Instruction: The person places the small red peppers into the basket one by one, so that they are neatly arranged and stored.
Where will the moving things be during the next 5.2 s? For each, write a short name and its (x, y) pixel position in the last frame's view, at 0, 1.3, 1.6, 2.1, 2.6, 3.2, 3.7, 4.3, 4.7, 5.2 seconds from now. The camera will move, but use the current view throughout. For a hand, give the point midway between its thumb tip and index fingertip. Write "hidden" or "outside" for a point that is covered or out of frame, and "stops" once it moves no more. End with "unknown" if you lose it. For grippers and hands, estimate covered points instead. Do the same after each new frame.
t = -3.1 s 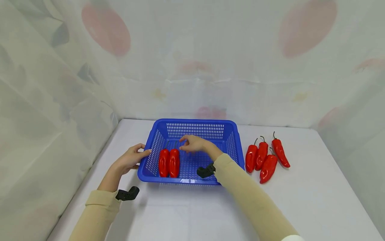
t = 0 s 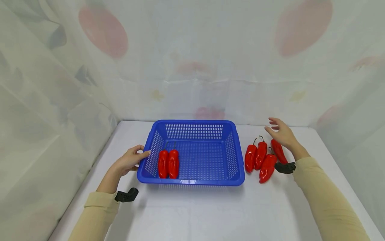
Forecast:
slender red pepper: (279, 152) (279, 152) (279, 152) (279, 152) (278, 150) (275, 141) (267, 135) (255, 128) (247, 126) (238, 126)
right hand: (264, 124) (275, 141) (274, 143) (274, 144) (272, 142) (269, 134) (262, 127) (250, 118) (243, 116) (233, 115)

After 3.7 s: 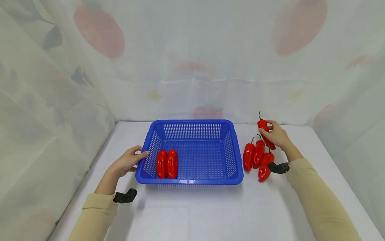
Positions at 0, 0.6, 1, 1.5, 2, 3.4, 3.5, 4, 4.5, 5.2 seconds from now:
slender red pepper: (265, 134) (253, 127) (245, 125) (236, 125) (227, 128) (204, 140) (202, 140) (195, 146) (190, 151) (186, 157)
right hand: (260, 126) (248, 117) (241, 115) (231, 115) (221, 117) (199, 130) (197, 131) (190, 136) (185, 141) (181, 146)

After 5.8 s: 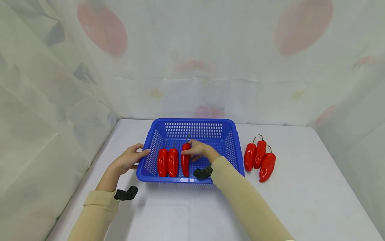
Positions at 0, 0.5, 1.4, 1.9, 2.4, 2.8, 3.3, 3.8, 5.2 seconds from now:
right hand: (180, 149) (179, 150) (178, 153) (179, 154) (180, 153) (180, 153) (181, 152) (184, 145) (196, 133)

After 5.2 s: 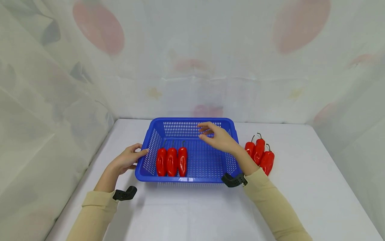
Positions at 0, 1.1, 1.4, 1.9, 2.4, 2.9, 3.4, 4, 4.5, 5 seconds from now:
right hand: (195, 132) (238, 133) (255, 136) (268, 144) (270, 151) (269, 155) (266, 158) (268, 159) (270, 158) (270, 155)

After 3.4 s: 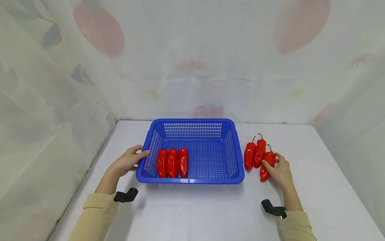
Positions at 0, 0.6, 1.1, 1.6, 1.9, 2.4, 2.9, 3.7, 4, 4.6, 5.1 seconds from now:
plump red pepper: (268, 167) (270, 168) (271, 167) (271, 165) (271, 163) (270, 157) (266, 152) (255, 143) (248, 140) (234, 138) (223, 138)
right hand: (267, 159) (269, 159) (271, 159) (271, 156) (270, 152) (269, 146) (265, 142) (251, 133) (244, 129) (229, 127) (218, 127)

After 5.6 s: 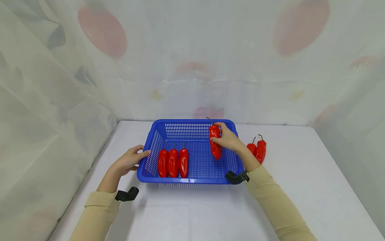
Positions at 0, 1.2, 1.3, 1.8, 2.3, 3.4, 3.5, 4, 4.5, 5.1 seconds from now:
plump red pepper: (215, 141) (201, 150) (200, 152) (197, 158) (195, 160) (194, 163) stops
right hand: (209, 131) (194, 142) (193, 143) (190, 148) (189, 149) (188, 153) (188, 153) (189, 154) (189, 152) (190, 145)

